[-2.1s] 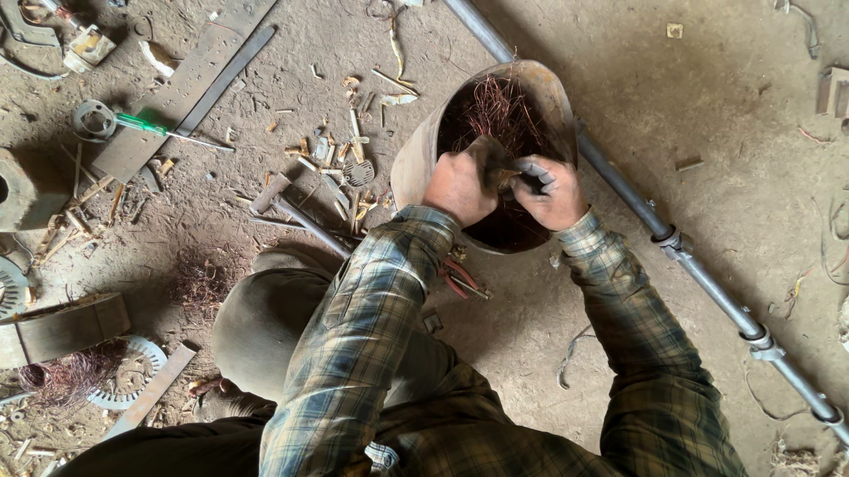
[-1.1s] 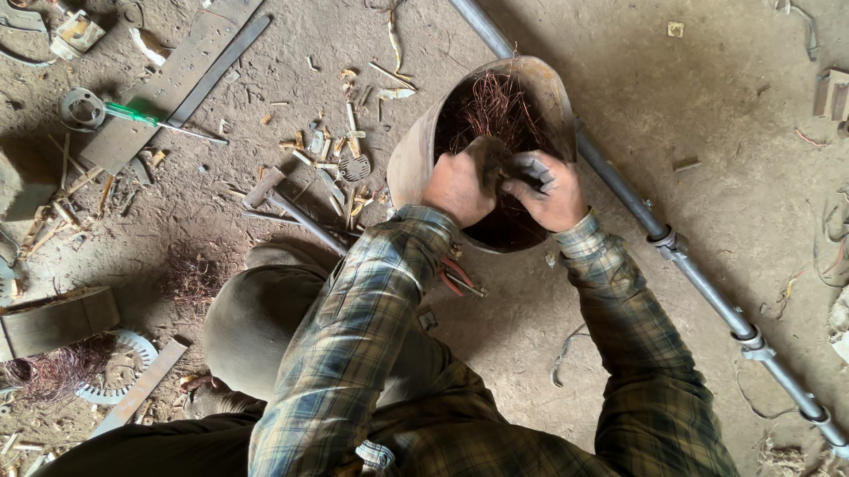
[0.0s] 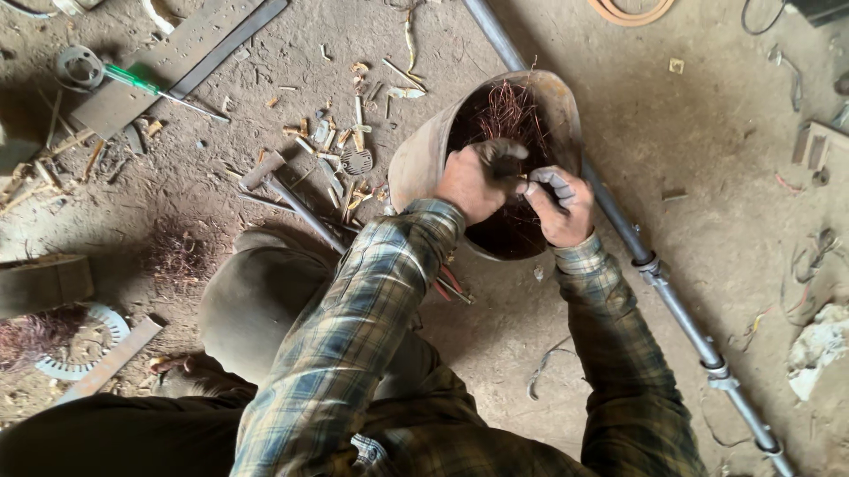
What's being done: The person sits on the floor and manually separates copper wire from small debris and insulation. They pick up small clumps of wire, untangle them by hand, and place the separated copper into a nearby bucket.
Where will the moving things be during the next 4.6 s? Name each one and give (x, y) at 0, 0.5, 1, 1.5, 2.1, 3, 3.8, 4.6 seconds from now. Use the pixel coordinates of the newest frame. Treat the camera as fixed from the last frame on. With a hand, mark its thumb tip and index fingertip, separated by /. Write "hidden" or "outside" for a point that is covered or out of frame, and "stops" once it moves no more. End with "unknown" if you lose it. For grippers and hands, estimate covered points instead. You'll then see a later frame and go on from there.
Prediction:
small copper wire clump with pale insulation: (523, 182) (520, 187) (523, 178) (525, 184) (525, 180) (539, 180) (532, 165) (528, 186)
left hand: (522, 187)/(519, 155) (512, 186)/(517, 135) (519, 186)/(510, 146) (527, 193)/(532, 167) (517, 183)/(519, 161) (529, 186)/(533, 174) (517, 182)/(512, 161) (521, 193)/(519, 150)
right hand: (528, 183)/(531, 181) (526, 186)/(528, 184) (533, 180)/(536, 171) (533, 188)/(531, 189) (533, 188)/(535, 174) (536, 193)/(544, 176) (540, 183)/(545, 171) (535, 192)/(534, 181)

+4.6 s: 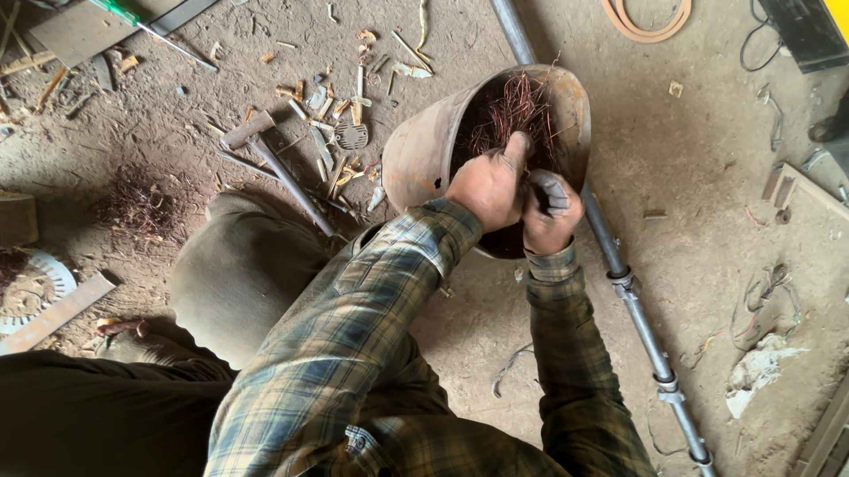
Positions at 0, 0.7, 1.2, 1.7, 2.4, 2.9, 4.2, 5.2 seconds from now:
small copper wire clump with pale insulation: (527, 179) (526, 175) (522, 190) (526, 175) (525, 183) (540, 165) (531, 183) (520, 188)
left hand: (520, 185)/(524, 141) (522, 167)/(524, 159) (516, 175)/(503, 154) (520, 169)/(515, 167) (524, 171)/(528, 159) (530, 177)/(531, 166) (521, 189)/(524, 171) (511, 187)/(523, 175)

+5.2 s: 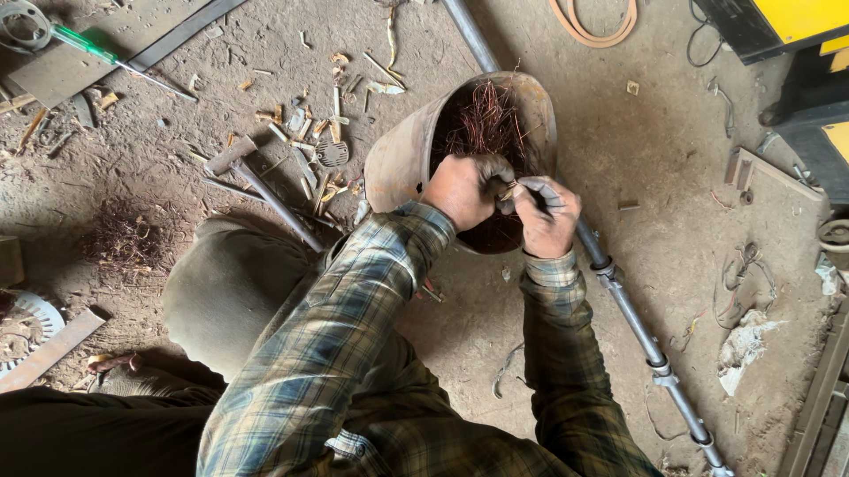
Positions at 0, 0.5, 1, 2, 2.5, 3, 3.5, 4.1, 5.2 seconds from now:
small copper wire clump with pale insulation: (508, 191) (506, 185) (508, 189) (517, 192) (524, 188) (532, 185) (545, 185) hidden (160, 309)
left hand: (499, 190)/(510, 177) (504, 187)/(506, 181) (497, 196)/(500, 185) (493, 197)/(516, 179) (484, 195)/(518, 184) (472, 195)/(506, 173) (513, 156)/(521, 137) (194, 283)/(182, 239) (69, 407)/(71, 364)
right hand: (519, 188)/(518, 184) (509, 190)/(517, 187) (510, 187)/(514, 187) (507, 196)/(511, 193) (520, 192)/(520, 188) (541, 179)/(543, 184) (552, 187)/(557, 175) (592, 192)/(594, 183) (178, 308)/(169, 294)

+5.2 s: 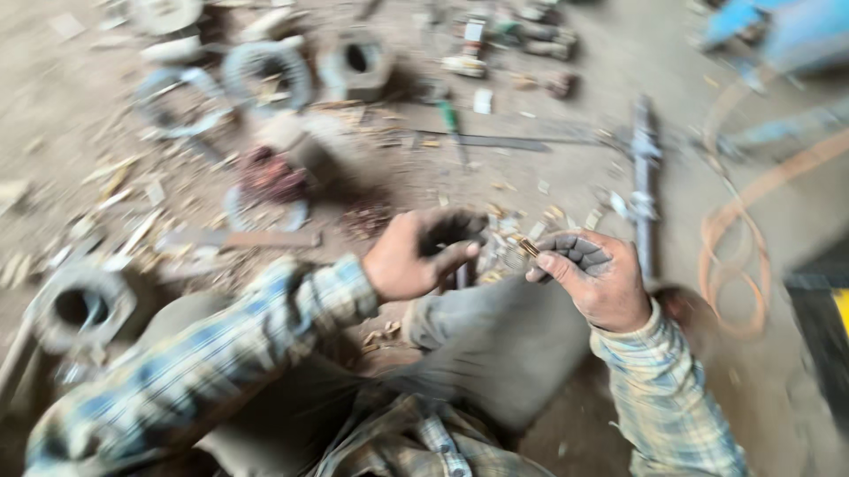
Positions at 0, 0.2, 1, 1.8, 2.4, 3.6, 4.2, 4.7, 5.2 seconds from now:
small copper wire clump with pale insulation: (528, 248) (460, 246) (429, 250) (433, 254) hidden hidden (449, 186) (430, 177) (429, 184)
left hand: (472, 251)/(478, 231) (433, 256)/(443, 231) (418, 252)/(426, 246) (421, 251)/(427, 244) (428, 235)/(428, 220) (438, 196)/(435, 177) (436, 195)/(439, 189) (420, 185)/(424, 178) (426, 191)/(429, 183)
right hand: (550, 258)/(544, 246) (480, 254)/(476, 245) (442, 257)/(435, 253) (445, 257)/(438, 254) (450, 241)/(453, 232) unknown

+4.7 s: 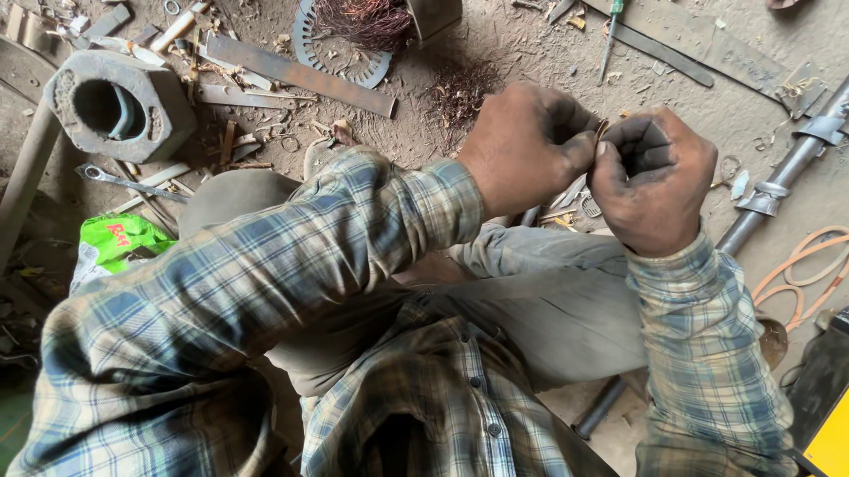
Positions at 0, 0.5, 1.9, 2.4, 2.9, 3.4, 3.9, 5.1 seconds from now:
small copper wire clump with pale insulation: (600, 131) (587, 136) (570, 121) (568, 120) (576, 125) (571, 130) (562, 137) (564, 142)
left hand: (587, 141)/(590, 128) (579, 145)/(581, 131) (568, 124)/(577, 124) (569, 125)/(580, 116) (571, 126)/(575, 119) (562, 135)/(570, 125) (556, 138)/(565, 131) (555, 147)/(561, 135)
right hand: (603, 143)/(606, 146) (574, 146)/(598, 153) (587, 138)/(584, 132) (573, 135)/(578, 134) (575, 137)/(591, 135) (576, 143)/(590, 143) (574, 151)/(570, 146) (568, 163)/(565, 156)

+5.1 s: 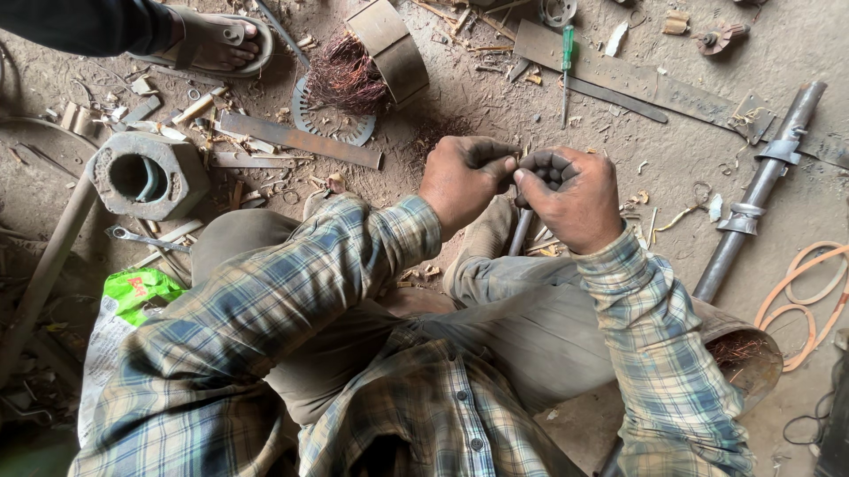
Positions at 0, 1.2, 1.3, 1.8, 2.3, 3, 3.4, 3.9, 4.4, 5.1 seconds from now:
small copper wire clump with pale insulation: (517, 159) (530, 162) (528, 165) (532, 164) (535, 156) (531, 150) (522, 142) hidden hidden hidden
left hand: (511, 164)/(516, 154) (524, 173)/(521, 164) (524, 174)/(520, 166) (525, 162)/(532, 164) (522, 155)/(528, 153) (520, 154)/(523, 140) (513, 139)/(519, 136) (487, 140)/(507, 137) (710, 350)/(713, 348) (621, 225)/(643, 209)
right hand: (523, 175)/(520, 170) (539, 177)/(535, 172) (536, 178)/(535, 174) (538, 176)/(539, 173) (542, 167)/(549, 160) (534, 150)/(546, 144) (558, 144)/(556, 146) (551, 206)/(548, 195) (436, 271)/(444, 272) (560, 286)/(558, 274)

